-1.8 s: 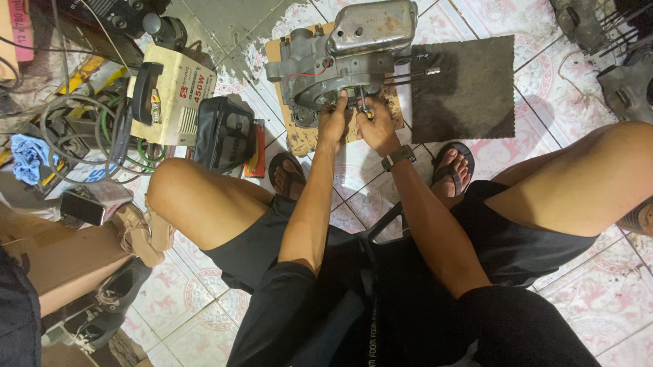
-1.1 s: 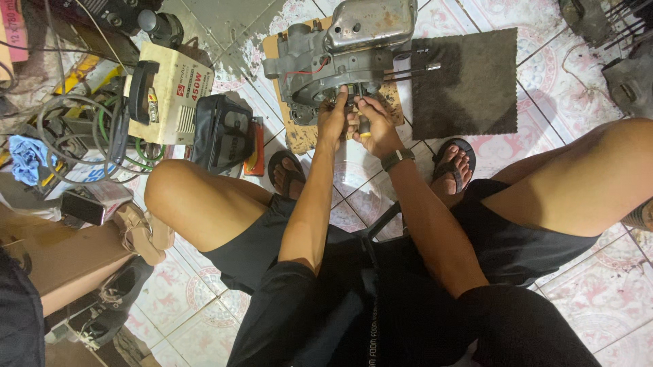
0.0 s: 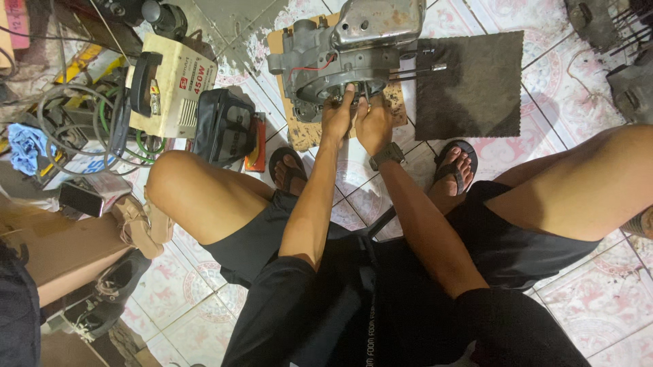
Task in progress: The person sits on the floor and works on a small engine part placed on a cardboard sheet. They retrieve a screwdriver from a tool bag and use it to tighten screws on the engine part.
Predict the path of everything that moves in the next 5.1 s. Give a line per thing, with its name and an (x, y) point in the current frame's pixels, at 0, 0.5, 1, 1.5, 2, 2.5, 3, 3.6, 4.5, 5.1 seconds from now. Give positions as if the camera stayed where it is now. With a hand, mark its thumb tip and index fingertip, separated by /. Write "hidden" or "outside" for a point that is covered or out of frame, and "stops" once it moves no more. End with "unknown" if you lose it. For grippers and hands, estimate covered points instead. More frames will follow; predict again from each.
left hand: (357, 84)/(339, 96) (365, 93)/(363, 105) (364, 96)/(371, 106) (368, 94)/(375, 98) (369, 94)/(376, 98) (368, 95)/(376, 101) (368, 95)/(373, 103) (367, 96)/(373, 100) (364, 95)/(371, 98) (372, 93)/(372, 99)
right hand: (365, 97)/(370, 102) (368, 104)/(361, 115) (362, 110)/(368, 112) (359, 110)/(361, 117) (359, 115)/(368, 118) (356, 108)/(358, 113) (360, 106)/(357, 113) (362, 108)/(363, 115) (355, 109)/(359, 111) (360, 111)/(362, 116)

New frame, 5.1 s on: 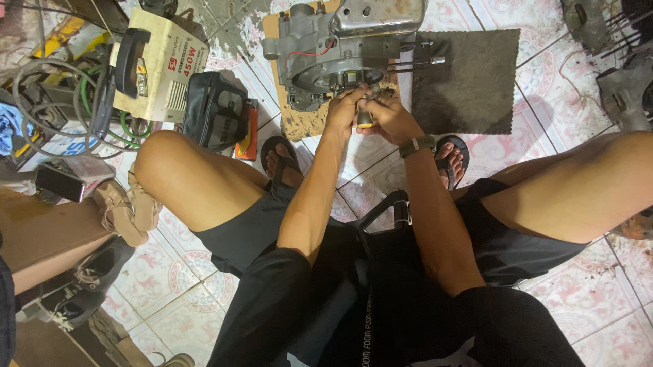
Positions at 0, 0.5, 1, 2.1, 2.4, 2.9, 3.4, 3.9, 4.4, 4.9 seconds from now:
left hand: (369, 84)/(368, 91) (371, 86)/(372, 91) (366, 83)/(370, 89) (367, 85)/(369, 93) (366, 84)/(370, 91) (365, 82)/(372, 87) (363, 81)/(371, 86) (363, 83)/(359, 94) (366, 85)/(359, 74) (368, 89)/(360, 74)
right hand: (356, 103)/(357, 108) (355, 105)/(358, 106) (356, 104)/(359, 109) (351, 110)/(355, 111) (358, 103)/(359, 106) (358, 100)/(359, 108) (359, 116)/(360, 110) (359, 129)/(364, 111) (359, 101)/(357, 105) (356, 107)/(359, 104)

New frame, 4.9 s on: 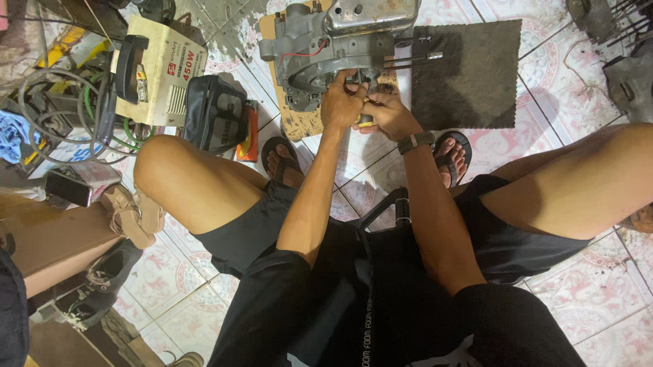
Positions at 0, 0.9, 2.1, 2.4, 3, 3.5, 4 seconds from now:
left hand: (365, 87)/(356, 73) (366, 90)/(357, 73) (359, 76)/(353, 79) stops
right hand: (353, 106)/(356, 103) (353, 106)/(357, 101) (368, 119)/(374, 102) (369, 117)/(375, 102) (367, 113)/(374, 103) stops

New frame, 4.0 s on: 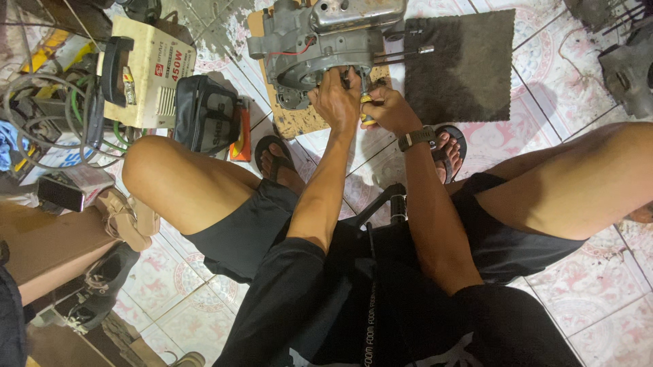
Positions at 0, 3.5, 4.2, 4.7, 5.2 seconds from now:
yellow and black screwdriver: (365, 103) (462, 30) (473, 24) (431, 53) (358, 67)
left hand: (347, 69)/(342, 78) (427, 81)/(423, 69) (360, 77)/(388, 96) (338, 128)/(308, 90) (364, 76)/(366, 50)
right hand: (361, 107)/(366, 102) (454, 28)/(454, 26) (450, 23)/(449, 33) (404, 69)/(402, 45) (368, 77)/(349, 70)

